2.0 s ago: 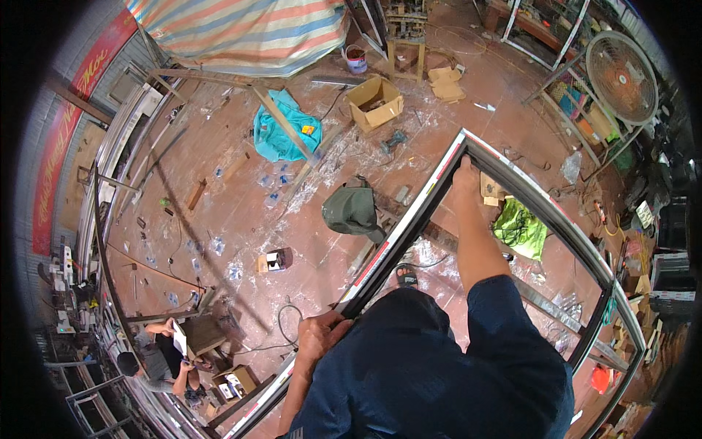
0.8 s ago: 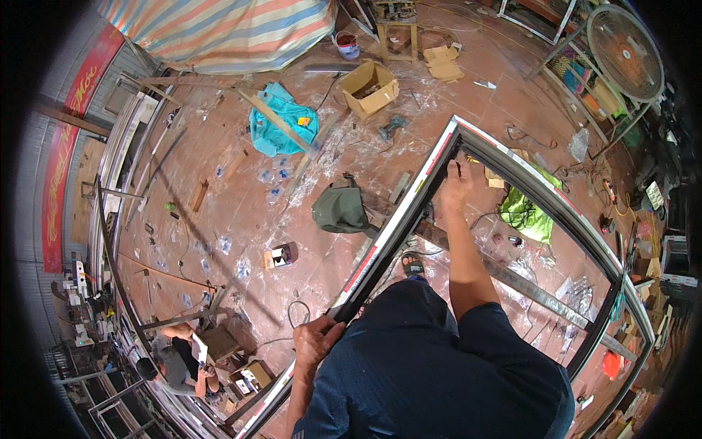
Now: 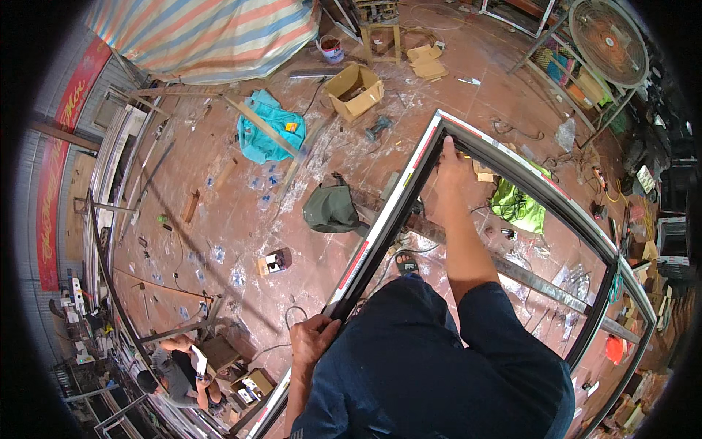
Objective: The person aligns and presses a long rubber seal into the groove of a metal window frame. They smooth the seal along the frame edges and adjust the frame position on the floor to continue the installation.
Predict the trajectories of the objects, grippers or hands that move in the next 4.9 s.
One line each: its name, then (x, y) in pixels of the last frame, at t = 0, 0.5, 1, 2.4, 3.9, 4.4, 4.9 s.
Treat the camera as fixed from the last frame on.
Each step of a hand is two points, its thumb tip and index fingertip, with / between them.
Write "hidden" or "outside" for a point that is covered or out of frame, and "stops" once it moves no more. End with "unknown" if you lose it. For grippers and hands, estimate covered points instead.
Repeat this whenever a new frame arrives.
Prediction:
long black rubber seal strip: (391, 233) (391, 233) (389, 236) (386, 247) (382, 247) (384, 240) (395, 233)
right hand: (447, 141)/(443, 146) (440, 148)/(435, 157) (435, 155)/(432, 161) (426, 179)/(426, 180) (426, 169)/(432, 174) (435, 152)/(427, 155) (450, 138)/(444, 139)

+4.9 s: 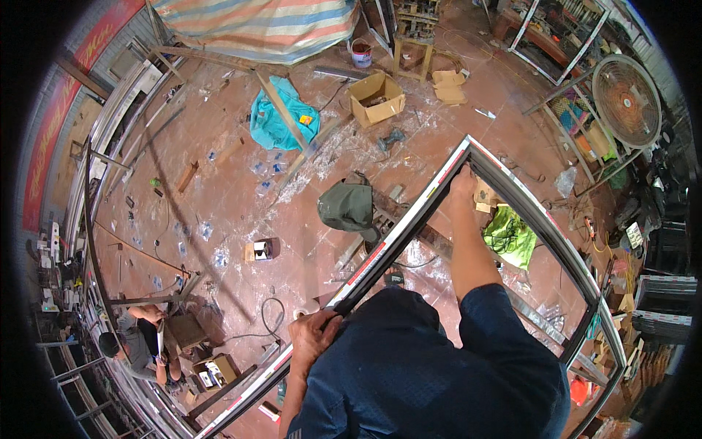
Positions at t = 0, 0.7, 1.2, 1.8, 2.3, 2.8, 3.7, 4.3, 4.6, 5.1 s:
long black rubber seal strip: (401, 241) (399, 244) (402, 240) (394, 250) (385, 260) (387, 259) (382, 276) stops
left hand: (338, 320)/(334, 316) (338, 320)/(333, 317) (337, 319)/(332, 313) (338, 318)/(333, 313) (335, 318)/(331, 314) (339, 320)/(334, 318) (346, 328)/(337, 331) (347, 323)/(338, 327) (348, 321)/(340, 326) (348, 321)/(348, 310)
right hand: (464, 163)/(458, 163) (461, 165)/(459, 163) (469, 161)/(457, 166) (450, 183)/(438, 188) (429, 211)/(426, 212) (431, 205)/(428, 206) (422, 237)/(426, 242) (409, 241)/(411, 253) (411, 239)/(411, 246) (408, 240)/(403, 248)

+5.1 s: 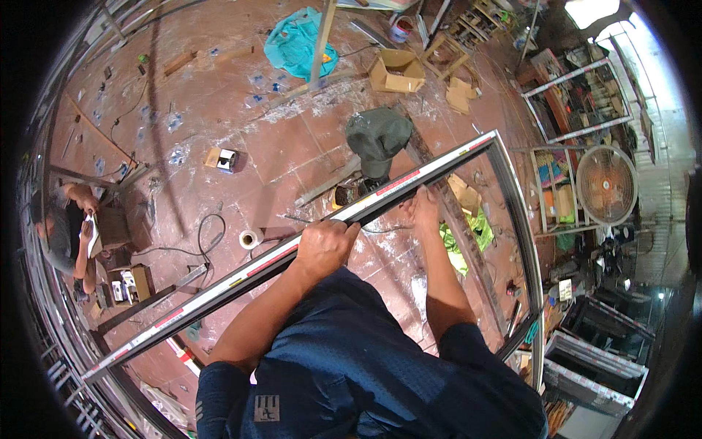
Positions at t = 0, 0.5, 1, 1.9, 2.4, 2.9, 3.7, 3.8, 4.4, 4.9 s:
long black rubber seal strip: (388, 207) (373, 212) (366, 215) (363, 228) (355, 234) (352, 237) (327, 242) (327, 239) (328, 242) (323, 243)
left hand: (349, 238)/(354, 227) (344, 238)/(348, 228) (343, 241)/(345, 231) (339, 239)/(341, 229) (338, 238)/(341, 229) (338, 240)/(342, 228) (313, 262)/(309, 260) (309, 258)/(304, 254) (309, 259)/(308, 253) (311, 257)/(310, 248)
right hand: (417, 187)/(409, 193) (402, 194)/(397, 203) (390, 199)/(384, 206) (379, 203)/(373, 211) (367, 212)/(363, 218) (357, 215)/(352, 221) (355, 215)/(351, 219) (353, 217)/(349, 221) (348, 223)/(344, 231) (341, 226)/(337, 234)

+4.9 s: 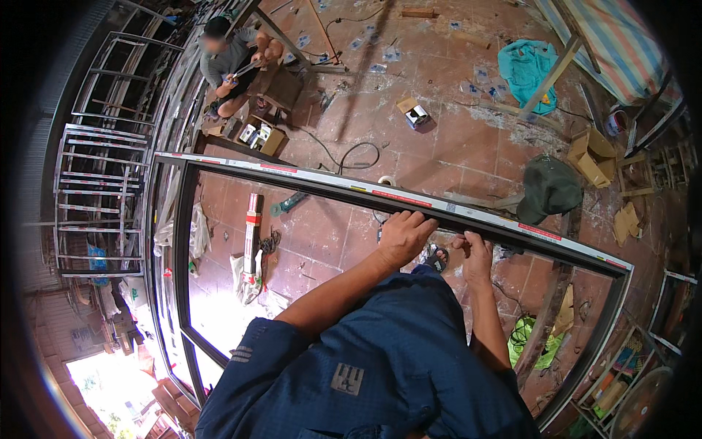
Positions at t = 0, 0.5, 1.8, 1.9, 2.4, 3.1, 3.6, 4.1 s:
long black rubber seal strip: (446, 229) (446, 230) (418, 222) (415, 221) (413, 221) (392, 216) (395, 219) (390, 217)
left hand: (429, 231)/(435, 223) (429, 231)/(436, 224) (395, 220)/(401, 214) (395, 220)/(400, 214) (396, 221)/(402, 214) (362, 215)/(366, 206) stops
right hand: (471, 230)/(462, 234) (464, 228)/(455, 231) (438, 229)/(434, 226) (434, 227)/(429, 224) (428, 223)/(423, 221) (424, 221)/(419, 218) (426, 227)/(420, 224) (417, 223)/(409, 223)

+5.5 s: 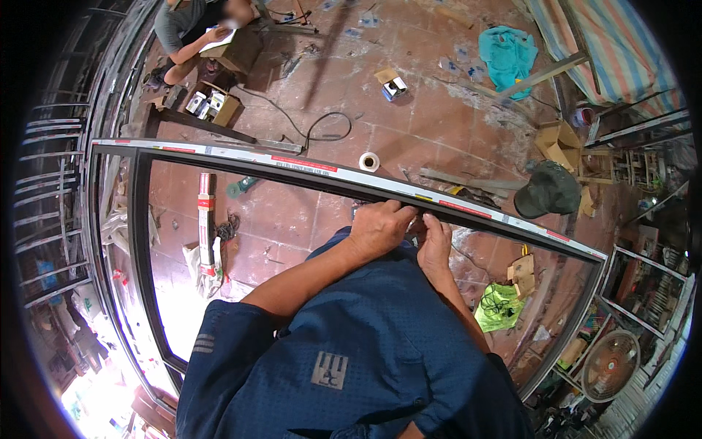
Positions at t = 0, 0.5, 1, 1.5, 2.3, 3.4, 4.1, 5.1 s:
long black rubber seal strip: (420, 215) (418, 214) (436, 217) (419, 216) (407, 212) (424, 219) (409, 204) (267, 162)
left hand: (408, 219)/(412, 212) (403, 217)/(410, 211) (402, 217)/(407, 210) (375, 222)/(378, 204) (319, 225)/(307, 226) (390, 212)/(388, 207) (350, 190)/(352, 183) (180, 157)/(190, 157)
right hand: (426, 215)/(422, 211) (429, 215)/(425, 213) (465, 224)/(461, 225) (470, 221)/(463, 223) (470, 222)/(464, 221) (492, 234)/(476, 225) (484, 219)/(472, 211) (420, 171)/(417, 179)

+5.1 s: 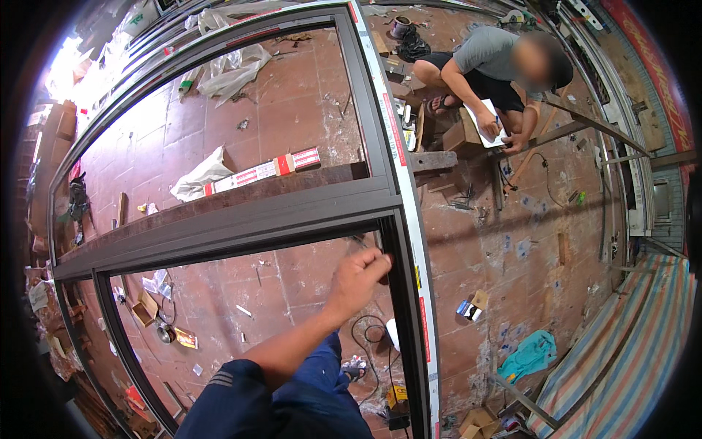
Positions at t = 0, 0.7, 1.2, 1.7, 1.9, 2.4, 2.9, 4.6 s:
long black rubber seal strip: (395, 324) (389, 433) outside outside outside stops
left hand: (388, 260)/(390, 271) (372, 413)/(367, 407) outside outside outside stops
right hand: (430, 420)/(420, 415) outside outside outside outside outside outside outside

